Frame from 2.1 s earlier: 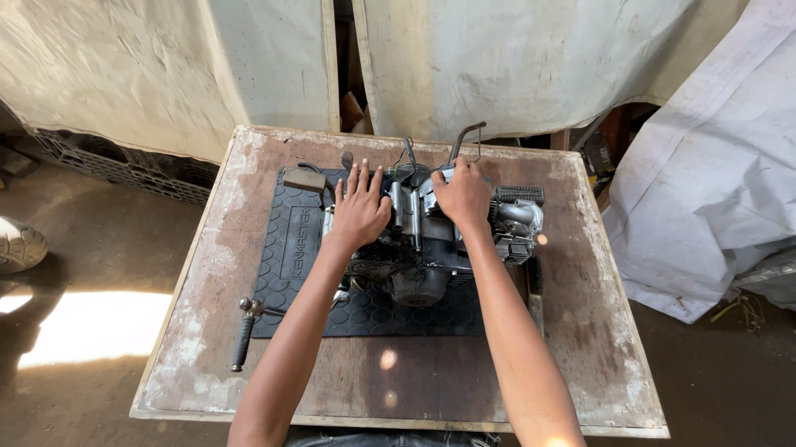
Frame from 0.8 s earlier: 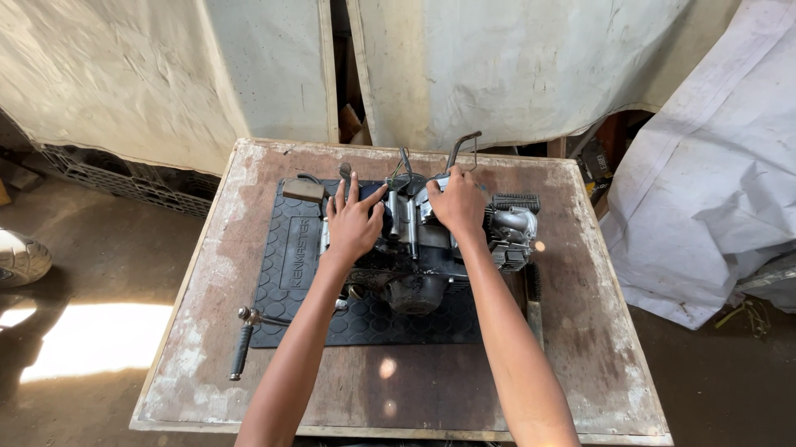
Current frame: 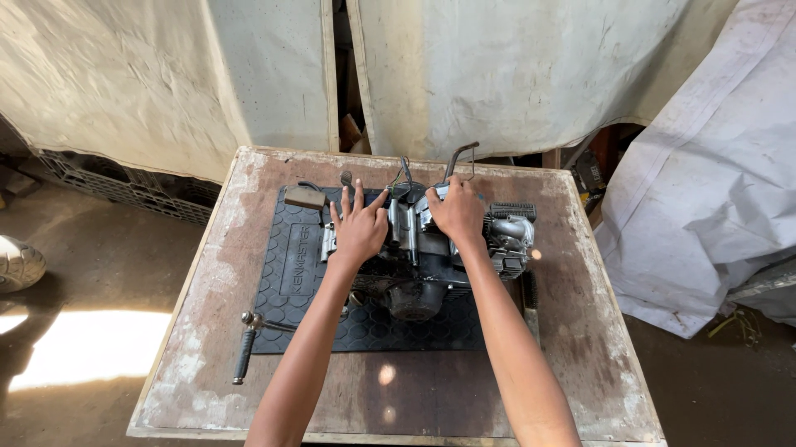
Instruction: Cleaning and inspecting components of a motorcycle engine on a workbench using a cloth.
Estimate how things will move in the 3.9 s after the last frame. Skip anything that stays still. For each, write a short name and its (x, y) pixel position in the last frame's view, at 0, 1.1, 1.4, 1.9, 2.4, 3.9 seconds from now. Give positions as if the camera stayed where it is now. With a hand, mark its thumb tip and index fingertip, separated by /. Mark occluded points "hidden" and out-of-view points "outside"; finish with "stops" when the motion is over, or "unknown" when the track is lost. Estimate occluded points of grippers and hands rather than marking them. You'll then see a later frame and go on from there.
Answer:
left hand: (381, 210)/(386, 190) (381, 230)/(377, 207) (401, 206)/(382, 195) (403, 230)/(376, 206) (407, 228)/(384, 199) (403, 232)/(392, 207)

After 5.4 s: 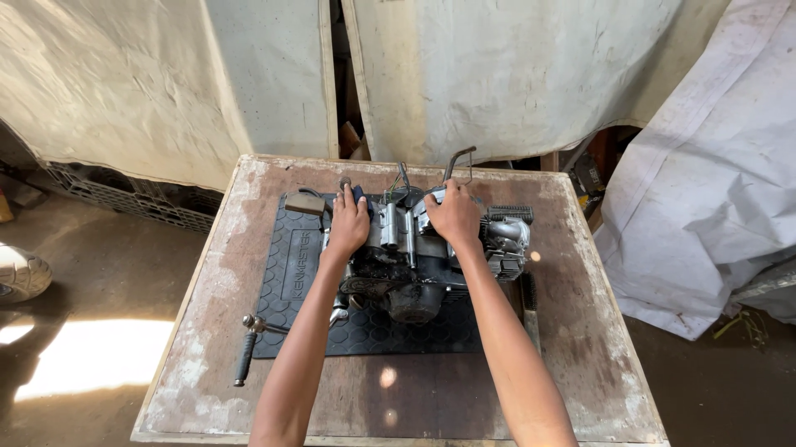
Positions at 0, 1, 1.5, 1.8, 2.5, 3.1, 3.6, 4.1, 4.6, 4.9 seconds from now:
dark blue cloth: (356, 209) (370, 208) (370, 214) (365, 212) (363, 221) (360, 222) (362, 223) (351, 231) (361, 226) (354, 229)
left hand: (362, 198)/(345, 184) (374, 211)/(367, 189) (383, 222)/(375, 200) (362, 207)/(364, 189) (364, 214)/(357, 200) (367, 223)/(359, 215) (383, 216)/(375, 203) (374, 221)/(379, 205) (371, 214)/(366, 191) (365, 204)/(358, 203)

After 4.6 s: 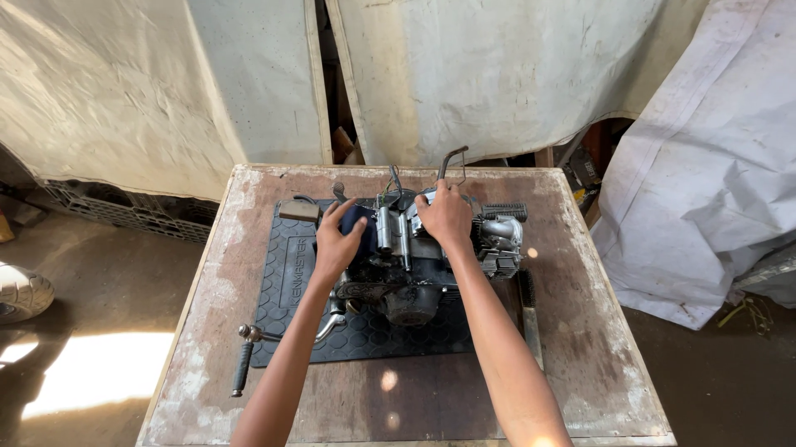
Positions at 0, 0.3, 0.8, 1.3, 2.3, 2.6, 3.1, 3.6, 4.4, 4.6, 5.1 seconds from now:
dark blue cloth: (352, 231) (346, 234) (345, 237) (350, 224) (339, 234) (336, 247) (341, 237) stops
left hand: (361, 219)/(355, 196) (356, 209)/(349, 208) (368, 221)/(342, 213) (368, 203)/(347, 199) (362, 207)/(340, 195) (352, 226)/(333, 217) (366, 210)/(339, 202) (370, 226)/(348, 207) (368, 219)/(355, 198) (368, 215)/(354, 195) (369, 211)/(355, 190)

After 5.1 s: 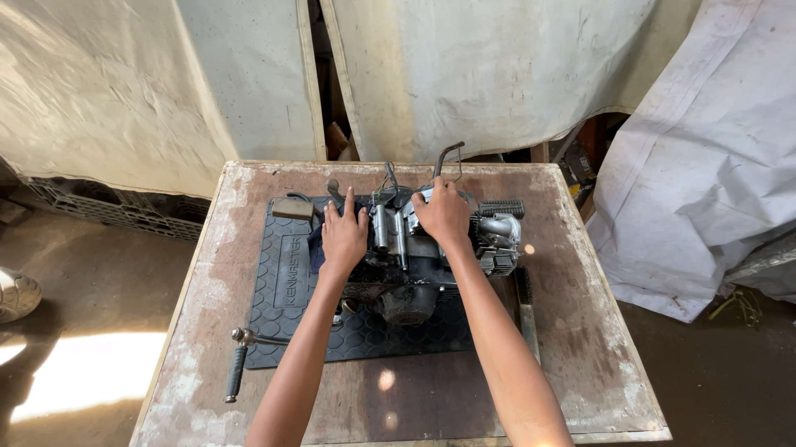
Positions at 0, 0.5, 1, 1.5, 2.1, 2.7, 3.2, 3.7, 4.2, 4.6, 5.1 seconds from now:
dark blue cloth: (333, 238) (335, 237) (332, 232) (338, 227) (333, 224) (340, 223) (338, 229) (339, 219) (336, 242) (331, 230) (346, 222)
left hand: (363, 209)/(349, 188) (361, 213)/(350, 190) (362, 207)/(343, 191) (365, 202)/(346, 180) (364, 225)/(366, 204) (363, 221)/(373, 200) (371, 232)/(371, 206) (371, 221)/(363, 193) (364, 232)/(356, 205) (354, 219)/(333, 198) (363, 227)/(358, 211)

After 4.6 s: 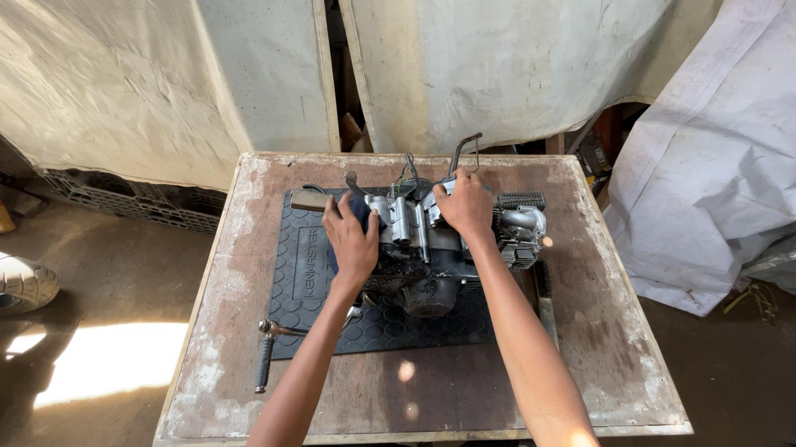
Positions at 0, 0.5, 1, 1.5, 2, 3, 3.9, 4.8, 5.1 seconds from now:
dark blue cloth: (350, 221) (366, 213) stops
left hand: (372, 210)/(351, 189) (382, 218)/(378, 202) (390, 217)/(376, 194) (383, 216)/(376, 195) (384, 218)/(378, 197) (383, 217)/(379, 197) (382, 219)/(379, 199) (392, 217)/(383, 194) (399, 217)/(384, 195)

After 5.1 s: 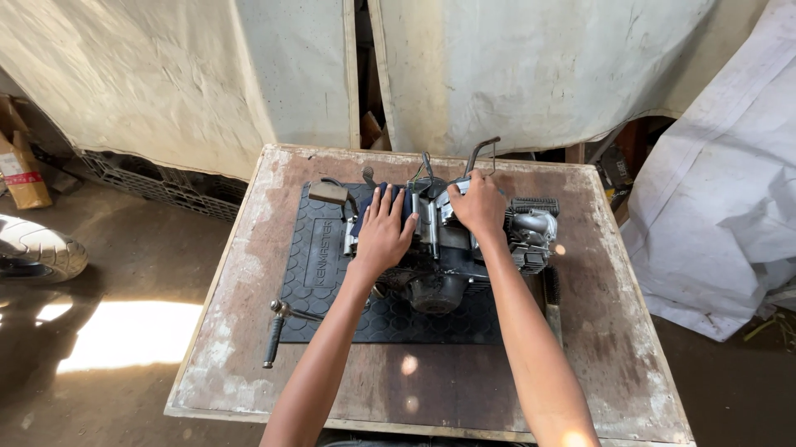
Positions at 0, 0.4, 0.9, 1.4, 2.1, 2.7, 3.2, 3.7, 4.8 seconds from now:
dark blue cloth: (381, 210) (382, 209) (385, 209) (383, 211) (386, 223) (382, 214) (392, 204) (411, 206) (403, 201)
left hand: (416, 214)/(402, 191) (417, 216)/(403, 192) (420, 215)/(406, 191) (416, 215)/(403, 192) (427, 248)/(402, 205) (426, 230)/(400, 197) (437, 221)/(428, 194) (372, 194)/(374, 184) (371, 200)/(379, 199)
right hand: (457, 187)/(472, 178) (459, 187)/(473, 178) (459, 187)/(475, 180) (460, 185)/(474, 177) (460, 186)/(474, 177) (457, 186)/(473, 177) (456, 185)/(471, 177) (435, 185)/(446, 163) (400, 214)/(413, 187)

